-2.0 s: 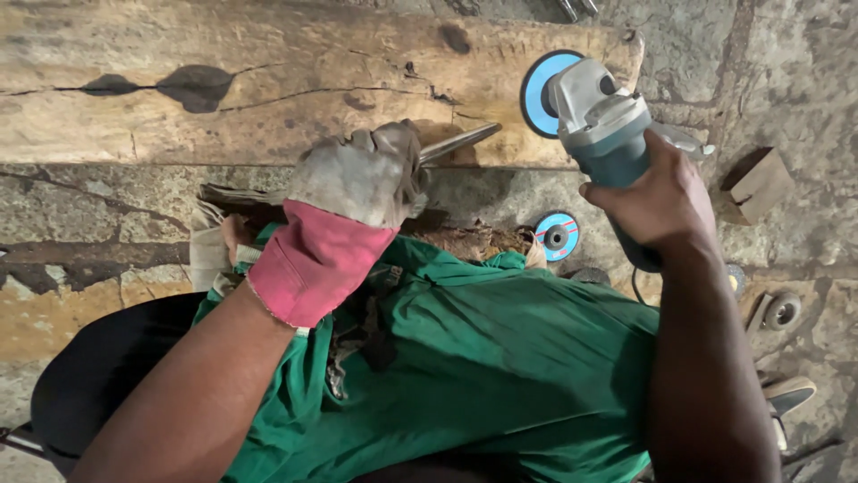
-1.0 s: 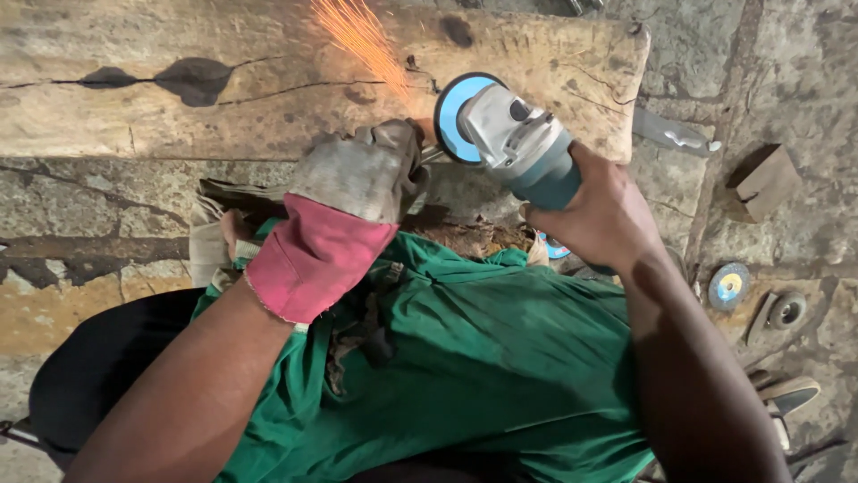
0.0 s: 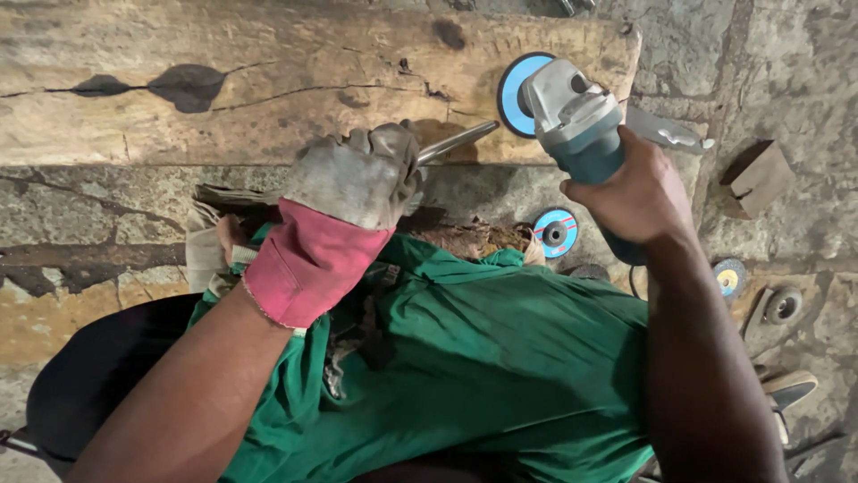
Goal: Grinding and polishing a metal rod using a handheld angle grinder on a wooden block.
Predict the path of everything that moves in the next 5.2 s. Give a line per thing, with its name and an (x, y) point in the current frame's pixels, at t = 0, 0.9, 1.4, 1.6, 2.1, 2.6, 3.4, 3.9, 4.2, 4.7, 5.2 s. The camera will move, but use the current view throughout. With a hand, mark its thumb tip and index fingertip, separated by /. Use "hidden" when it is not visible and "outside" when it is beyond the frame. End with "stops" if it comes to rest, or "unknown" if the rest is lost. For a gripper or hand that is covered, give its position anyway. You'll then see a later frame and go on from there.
teal and silver angle grinder: (585, 142) (537, 155) (600, 137) (600, 137) (560, 145) (592, 137) (552, 168) (550, 176) (553, 177) (556, 181) (554, 193)
shiny metal rod: (448, 144) (437, 149) (449, 139) (450, 140) (445, 139) (441, 136) (434, 139) (425, 134) (424, 133) (439, 125) (443, 123)
left hand: (409, 186)/(372, 153) (392, 170)/(383, 155) (397, 173)/(376, 166) (403, 166)/(382, 161) (398, 176)/(381, 160) (401, 154)/(386, 151) (390, 174)/(376, 159) (401, 166)/(380, 149) (402, 145)/(391, 146) (391, 147)/(381, 153) (366, 167)/(362, 172)
right hand: (567, 189)/(598, 144) (535, 209)/(556, 157) (582, 187)/(614, 139) (580, 188)/(610, 140) (551, 200)/(577, 149) (575, 185)/(607, 137) (548, 223)/(566, 173) (546, 227)/(564, 177) (545, 227)/(563, 179) (551, 233)/(569, 183) (558, 246)/(568, 186)

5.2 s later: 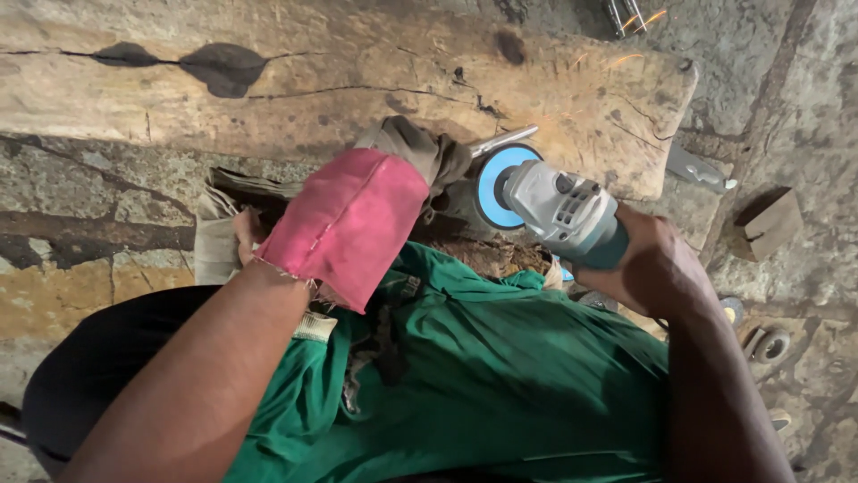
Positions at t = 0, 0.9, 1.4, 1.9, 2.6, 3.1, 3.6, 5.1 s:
teal and silver angle grinder: (579, 224) (583, 203) (571, 189) (565, 157) (577, 186) (596, 206) (596, 219) (617, 188)
shiny metal rod: (485, 146) (463, 161) (465, 173) (491, 171) (474, 168) (475, 159) (485, 151) (462, 134)
left hand: (402, 182)/(398, 186) (424, 165)/(403, 152) (409, 191)/(402, 175) (419, 201)/(425, 180) (421, 186)/(409, 172) (437, 183)/(416, 163) (431, 156)/(419, 158) (433, 153)/(383, 155)
right hand: (579, 277)/(593, 218) (577, 256)/(596, 205) (564, 243)/(583, 195) (556, 214)/(575, 167) (568, 239)/(585, 195) (589, 255)/(606, 211) (598, 270)/(613, 219) (602, 243)/(628, 200)

